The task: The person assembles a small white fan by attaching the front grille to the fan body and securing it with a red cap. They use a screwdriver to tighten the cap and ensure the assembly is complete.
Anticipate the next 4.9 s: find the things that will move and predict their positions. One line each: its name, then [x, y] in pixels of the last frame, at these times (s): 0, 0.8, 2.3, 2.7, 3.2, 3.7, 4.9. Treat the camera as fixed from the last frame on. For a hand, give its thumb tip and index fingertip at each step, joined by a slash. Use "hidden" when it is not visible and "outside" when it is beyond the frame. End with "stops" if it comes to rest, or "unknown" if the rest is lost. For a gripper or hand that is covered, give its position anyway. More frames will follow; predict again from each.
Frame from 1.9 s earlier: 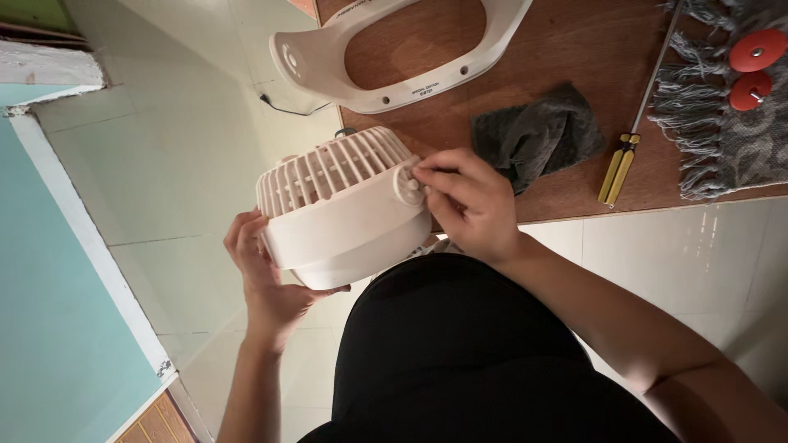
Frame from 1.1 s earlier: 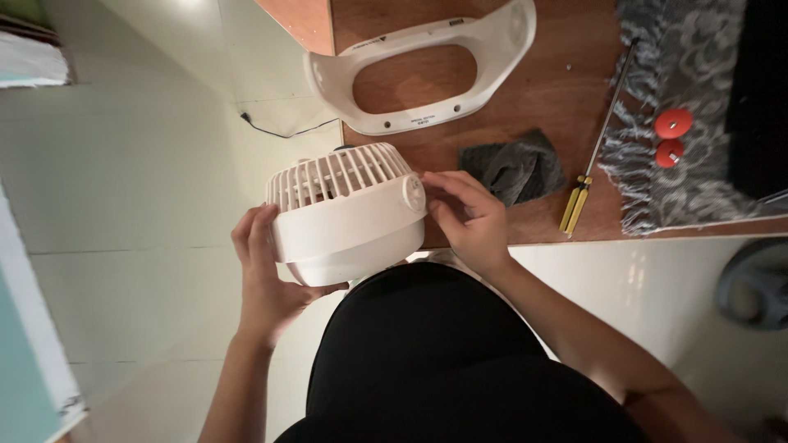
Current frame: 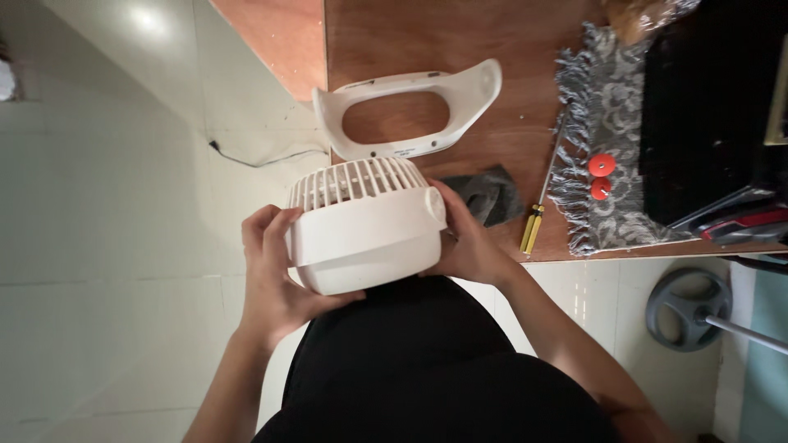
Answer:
white fan head with grille: [367, 225] [437, 180] [400, 151] [422, 136] [424, 128] [434, 135] [396, 136]
white U-shaped fan stand: [400, 114] [400, 114] [351, 170] [347, 176] [346, 179] [344, 189] [297, 162]
left hand: [359, 294]/[296, 209] [430, 255]/[372, 149] [354, 161]/[332, 109] [348, 170]/[331, 122] [349, 175]/[332, 119] [348, 183]/[332, 125] [425, 209]/[389, 94]
right hand: [414, 275]/[429, 180] [505, 250]/[524, 116] [474, 211]/[438, 98] [483, 197]/[476, 69] [493, 188]/[475, 69] [496, 191]/[483, 89] [453, 198]/[443, 88]

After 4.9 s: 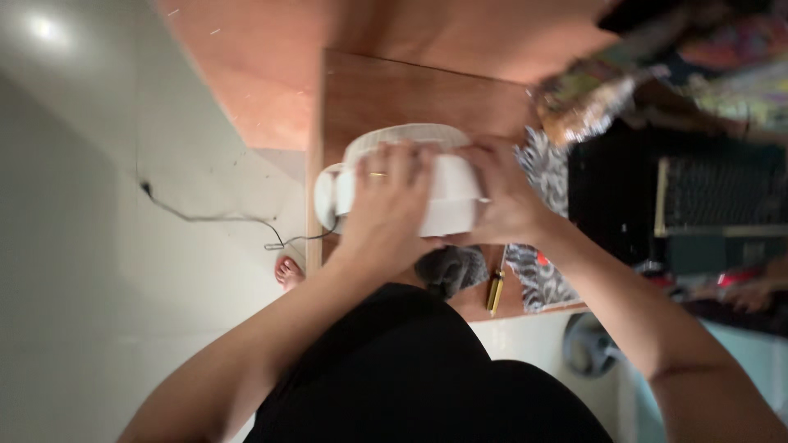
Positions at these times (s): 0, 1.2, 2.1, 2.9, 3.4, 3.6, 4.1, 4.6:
white fan head with grille: [416, 182] [456, 168] [440, 172] [411, 195] [395, 212] [377, 199] [365, 208] [372, 195]
white U-shaped fan stand: [327, 197] [451, 187] [455, 187] [375, 228] [286, 274] [286, 274] [255, 248] [249, 240]
left hand: [437, 245]/[425, 147] [435, 226]/[463, 146] [426, 237]/[440, 139] [413, 231]/[431, 136] [426, 196]/[455, 57] [332, 231]/[311, 113] [316, 235]/[310, 169] [319, 225]/[312, 157]
right hand: [451, 239]/[460, 149] [456, 206]/[455, 162] [453, 210]/[450, 164] [481, 224]/[482, 122] [439, 234]/[401, 141] [434, 240]/[404, 130] [413, 248]/[378, 140] [415, 239]/[397, 131]

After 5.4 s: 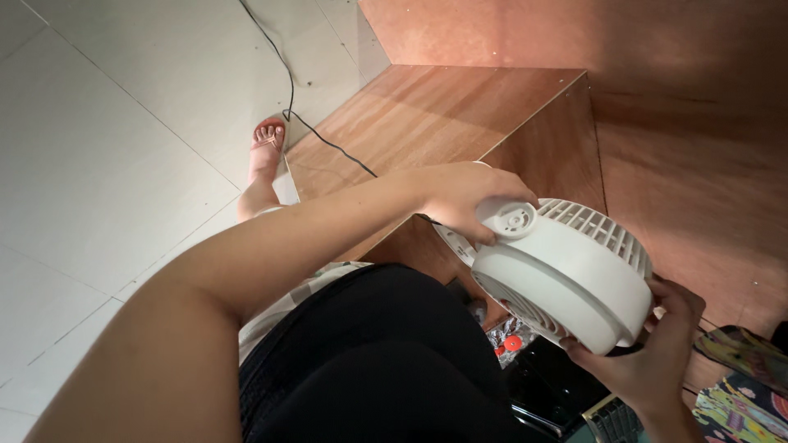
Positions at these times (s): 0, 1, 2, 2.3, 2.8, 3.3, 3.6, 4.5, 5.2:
white fan head with grille: [561, 273] [599, 284] [614, 291] [608, 291] [612, 283] [600, 257] [587, 246] [580, 242] [608, 281]
white U-shaped fan stand: [486, 229] hidden [607, 312] [601, 307] [592, 298] [606, 300] [612, 303] [611, 304] [648, 326]
left hand: [488, 244]/[534, 201] [552, 307]/[625, 248] [577, 323]/[635, 275] [576, 317]/[624, 283] [576, 305]/[630, 281] [558, 294]/[625, 269] [545, 292]/[608, 261] [543, 295]/[605, 262] [577, 310]/[622, 276]
right hand: [569, 335]/[650, 281] [619, 305]/[648, 279] [539, 293]/[563, 272] [534, 283]/[557, 269] [522, 281]/[548, 260] [529, 279]/[558, 258] [532, 279]/[562, 262] [532, 287]/[562, 262] [531, 285]/[546, 260]

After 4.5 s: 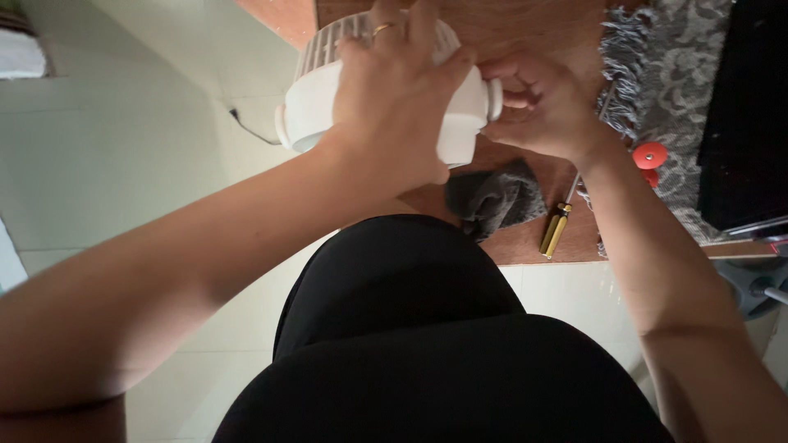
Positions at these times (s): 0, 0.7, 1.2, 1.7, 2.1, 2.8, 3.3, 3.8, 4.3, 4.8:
white fan head with grille: [382, 92] [462, 80] [476, 94] [452, 102] [431, 120] [428, 144] [430, 147] [453, 155] [468, 166] [530, 110]
white U-shaped fan stand: [494, 100] [568, 68] [564, 53] [520, 54] [504, 67] [515, 68] [526, 88] [556, 131] [524, 170] [627, 116]
left hand: [424, 168]/[457, 54] [460, 150]/[491, 42] [453, 186]/[516, 83] [448, 163]/[497, 134] [455, 193]/[465, 160] [428, 231]/[476, 136] [430, 227]/[471, 141] [441, 227]/[474, 137] [450, 230]/[477, 135] [509, 185]/[539, 68]
right hand: [483, 133]/[480, 76] [522, 110]/[520, 62] [495, 161]/[518, 92] [478, 192]/[505, 127] [464, 196]/[480, 139] [485, 160]/[458, 131] [416, 78]/[423, 74] [490, 103]/[483, 110] [487, 121]/[474, 126] [536, 64]/[527, 58]

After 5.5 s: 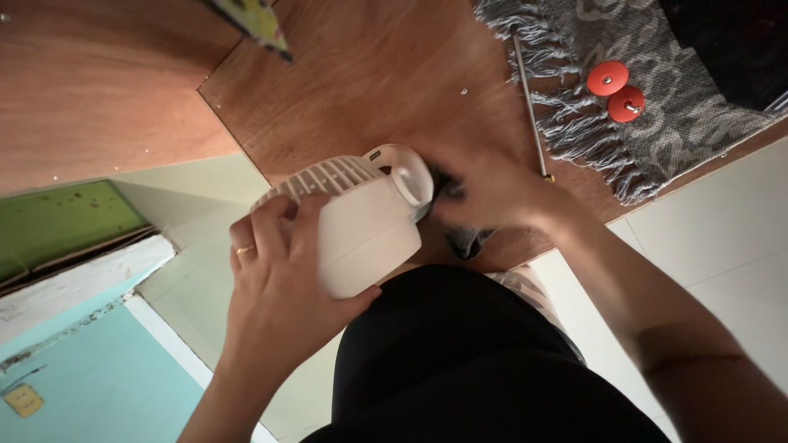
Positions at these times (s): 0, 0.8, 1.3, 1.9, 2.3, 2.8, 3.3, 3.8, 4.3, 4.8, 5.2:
white fan head with grille: [342, 224] [343, 224] [342, 226] [346, 250] [343, 260] [340, 265] [338, 273] [336, 277] [330, 281] stops
white U-shaped fan stand: [400, 170] [398, 167] [397, 164] [399, 160] [374, 153] stops
left hand: [370, 294]/[318, 196] [354, 289]/[321, 199] [354, 296]/[317, 199] [349, 326]/[299, 238] [346, 330]/[295, 255] [348, 332]/[296, 263] [347, 338]/[294, 276] [343, 348]/[296, 278] [341, 349]/[295, 280] [341, 350]/[293, 283] [340, 351]/[293, 287]
right hand: [443, 196]/[411, 139] [422, 211]/[392, 174] [422, 209]/[392, 176] [422, 204]/[388, 166] [487, 72]/[487, 66] [465, 88]/[466, 83] [425, 197]/[421, 191] [412, 225]/[410, 225] [409, 225]/[407, 224] [418, 231]/[410, 229] [422, 233]/[411, 229]

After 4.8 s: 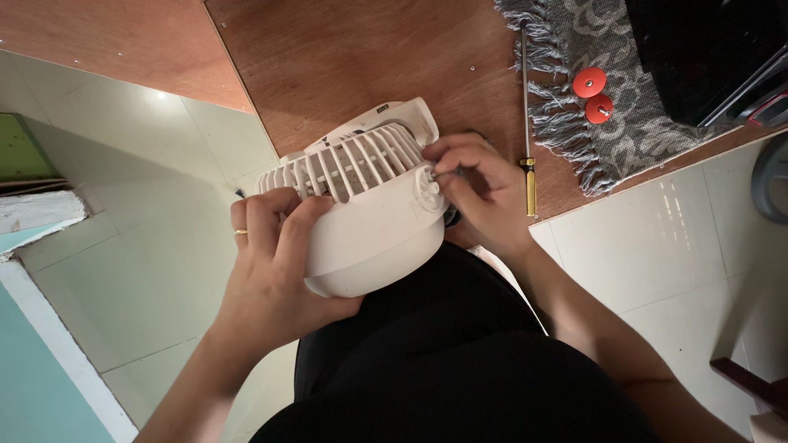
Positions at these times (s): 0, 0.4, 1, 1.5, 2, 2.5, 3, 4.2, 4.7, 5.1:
tiny metal pin: [433, 175] [436, 177] [432, 180] [433, 180] [433, 179] [434, 178] [436, 177] [442, 173] [448, 168] [440, 173]
right hand: [442, 178]/[439, 172] [446, 181]/[440, 172] [440, 184]/[435, 176] [445, 182]/[437, 174] [440, 178]/[439, 172] [440, 173]/[439, 170] [444, 172]/[444, 171] [456, 172]/[454, 165] [460, 168]/[457, 162] [453, 175]/[455, 161]

